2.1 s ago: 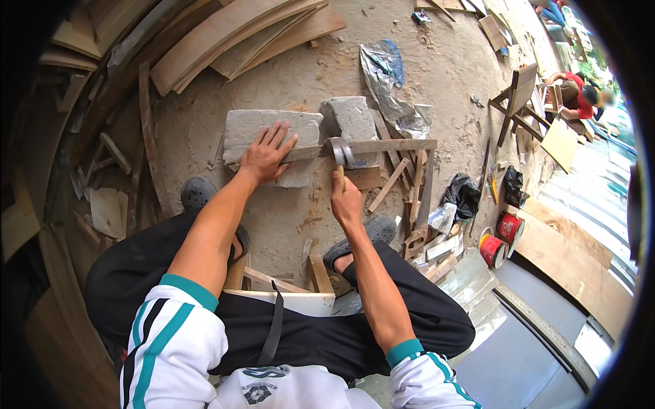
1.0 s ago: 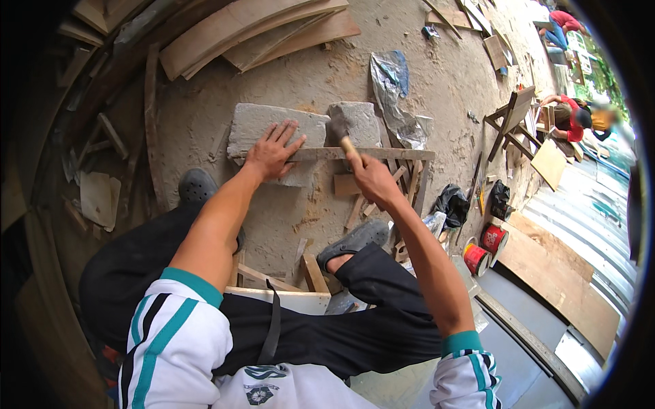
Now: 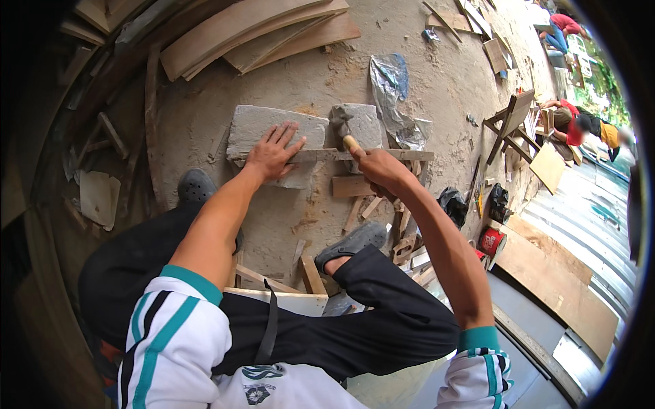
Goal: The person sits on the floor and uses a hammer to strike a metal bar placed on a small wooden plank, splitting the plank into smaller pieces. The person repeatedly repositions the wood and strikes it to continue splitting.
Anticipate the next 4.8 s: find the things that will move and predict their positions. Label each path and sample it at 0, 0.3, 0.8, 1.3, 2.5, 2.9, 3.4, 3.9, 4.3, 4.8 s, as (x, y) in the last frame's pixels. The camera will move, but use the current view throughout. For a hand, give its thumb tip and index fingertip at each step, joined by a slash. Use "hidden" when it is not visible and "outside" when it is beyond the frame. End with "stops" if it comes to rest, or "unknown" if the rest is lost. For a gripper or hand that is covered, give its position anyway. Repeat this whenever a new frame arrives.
claw hammer with wooden handle: (348, 140) (347, 152) (348, 146) (352, 130) (356, 195) (369, 175) (364, 187) (366, 178) (357, 175) (358, 181)
right hand: (354, 149)/(365, 178) (349, 158)/(364, 182) (355, 155)/(369, 183) (357, 140)/(362, 170) (362, 203)/(379, 191) (376, 182)/(389, 162) (373, 192)/(387, 171) (370, 187)/(384, 183) (356, 182)/(353, 202) (355, 188)/(347, 207)

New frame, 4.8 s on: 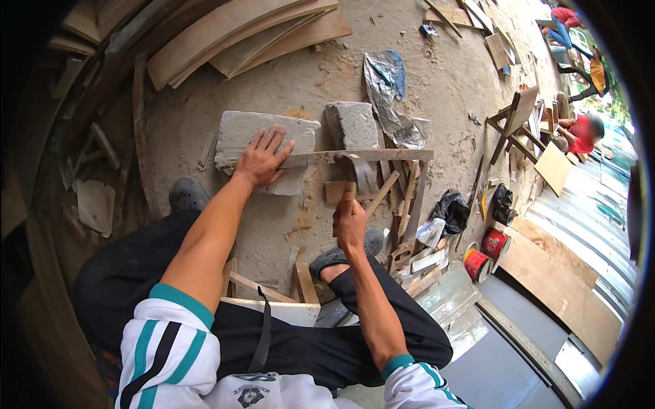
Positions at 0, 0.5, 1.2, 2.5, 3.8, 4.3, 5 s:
claw hammer with wooden handle: (351, 187) (351, 179) (377, 269) (378, 294) (392, 247) (404, 246) (388, 232)
long dark wooden strip: (325, 156) (321, 157) (341, 147) (455, 217) (420, 183) (420, 192) (398, 184)
left hand: (286, 171)/(293, 142) (280, 170)/(286, 142) (284, 162)/(279, 145) (331, 224)/(304, 230) (315, 226)/(291, 235) (335, 244)/(314, 253) (333, 224)/(313, 239)
right hand: (346, 195)/(340, 214) (345, 188)/(337, 208) (365, 285)/(372, 286) (389, 318)/(386, 304) (395, 268)/(417, 266) (404, 263)/(429, 261) (390, 247)/(410, 246)

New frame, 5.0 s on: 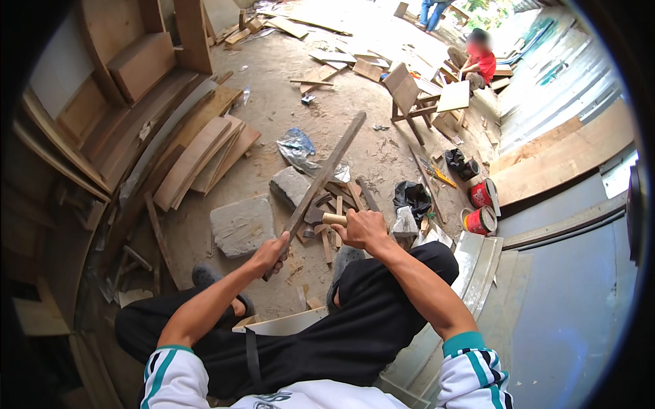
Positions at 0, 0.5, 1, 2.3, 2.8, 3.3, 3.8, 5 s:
claw hammer with wooden handle: (329, 218) (305, 223) (295, 230) (278, 235) (289, 241) (287, 243) (284, 246) (344, 230)
long dark wooden strip: (315, 187) (273, 208) (261, 215) (252, 221) stops
left hand: (288, 230)/(286, 251) (306, 266)/(303, 272) (291, 255)/(287, 255) (257, 177)/(267, 159) (303, 188)/(303, 168) (271, 173)/(269, 153) (327, 230)/(324, 205) (299, 195)/(306, 197)
right hand: (336, 225)/(356, 220) (303, 228)/(308, 223) (290, 233)/(296, 227) (273, 239)/(277, 232) (283, 245)/(283, 239) (282, 245)/(283, 235) (289, 255)/(287, 241) (346, 255)/(342, 242)

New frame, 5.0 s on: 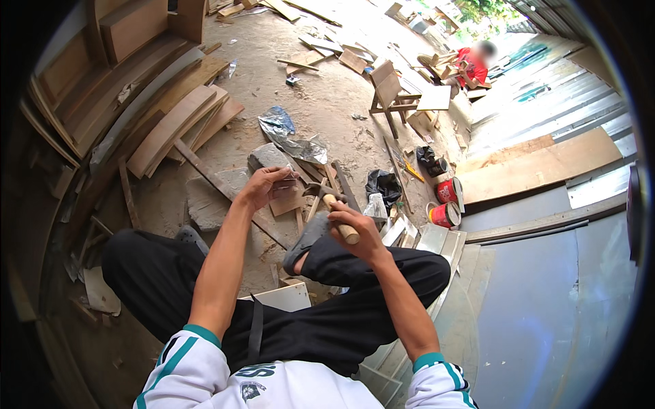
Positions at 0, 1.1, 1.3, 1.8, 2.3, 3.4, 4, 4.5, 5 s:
claw hammer with wooden handle: (334, 207) (343, 218) (346, 220) (321, 228) (320, 230) (261, 200) (261, 200) (264, 203) (257, 208)
long dark wooden strip: (227, 194) (227, 194) (227, 194) (227, 194) (240, 199) (239, 196) (241, 191) (242, 190) (235, 189)
left hand: (289, 170)/(295, 174) (322, 178)/(316, 183) (298, 219)/(288, 214) (268, 225)/(256, 207) (276, 226)/(264, 225) (232, 207)/(230, 186) (243, 187)/(226, 179) (241, 190)/(231, 184) (235, 181)/(222, 176)
right hand: (334, 231)/(331, 218) (340, 231)/(342, 221) (345, 232)/(345, 223) (321, 230)/(323, 227) (320, 231)/(322, 226) (256, 205)/(262, 202) (251, 193)/(259, 192) (257, 202)/(262, 201) (245, 214)/(252, 213)

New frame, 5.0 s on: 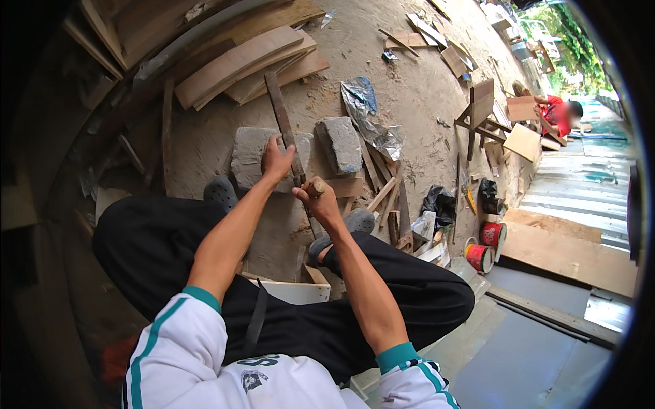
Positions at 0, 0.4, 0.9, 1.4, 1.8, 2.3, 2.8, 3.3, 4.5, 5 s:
claw hammer with wooden handle: (311, 188) (318, 200) (318, 203) (319, 205) (322, 221) (329, 217) (395, 225) (410, 246) (386, 237) (347, 219)
long dark wooden strip: (293, 155) (298, 161) (298, 161) (298, 161) (298, 161) (298, 161) (298, 161) (298, 161) (290, 175) (285, 178)
left hand: (295, 145)/(282, 134) (347, 150)/(351, 138) (348, 147)/(354, 133) (352, 148)/(359, 128) (364, 183)/(364, 159) (286, 174)/(287, 185) (353, 184)/(357, 189) (376, 202)/(378, 207) (300, 195)/(278, 189) (290, 184)/(281, 184)
right hand: (295, 190)/(304, 191) (299, 192)/(304, 188) (310, 202)/(314, 197) (311, 203)/(314, 197) (316, 223)/(318, 214) (325, 221)/(327, 214) (397, 243)/(400, 235) (409, 255)/(411, 248) (379, 241)/(385, 240) (338, 221)/(341, 219)

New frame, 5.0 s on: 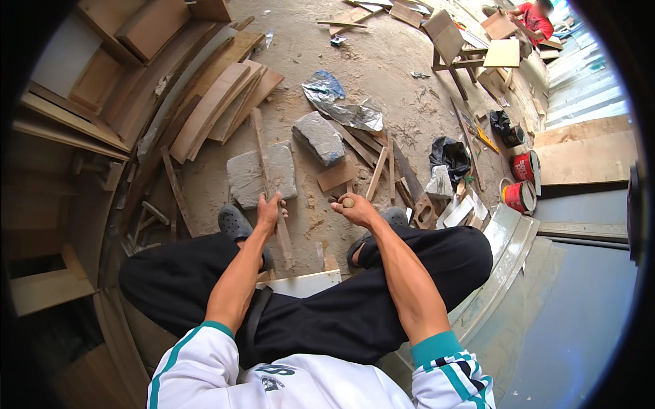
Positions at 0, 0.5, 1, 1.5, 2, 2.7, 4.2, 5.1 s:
claw hammer with wooden handle: (343, 202) (347, 211) (355, 225) (356, 235) (338, 195) (319, 162) (325, 168) (327, 167)
long dark wooden strip: (269, 186) (262, 173) (260, 174) (261, 172) (259, 174) (253, 172) stops
left hand: (280, 190)/(276, 193) (253, 192)/(247, 177) (240, 197)/(240, 181) (268, 174)/(263, 163) (274, 155)/(261, 151) stops
right hand: (332, 207)/(340, 204) (343, 200)/(345, 208) (351, 229)/(353, 229) (352, 228)/(349, 237) (328, 199)/(335, 203) (308, 162)/(314, 166) (315, 175)/(322, 182) (321, 181)/(330, 188)

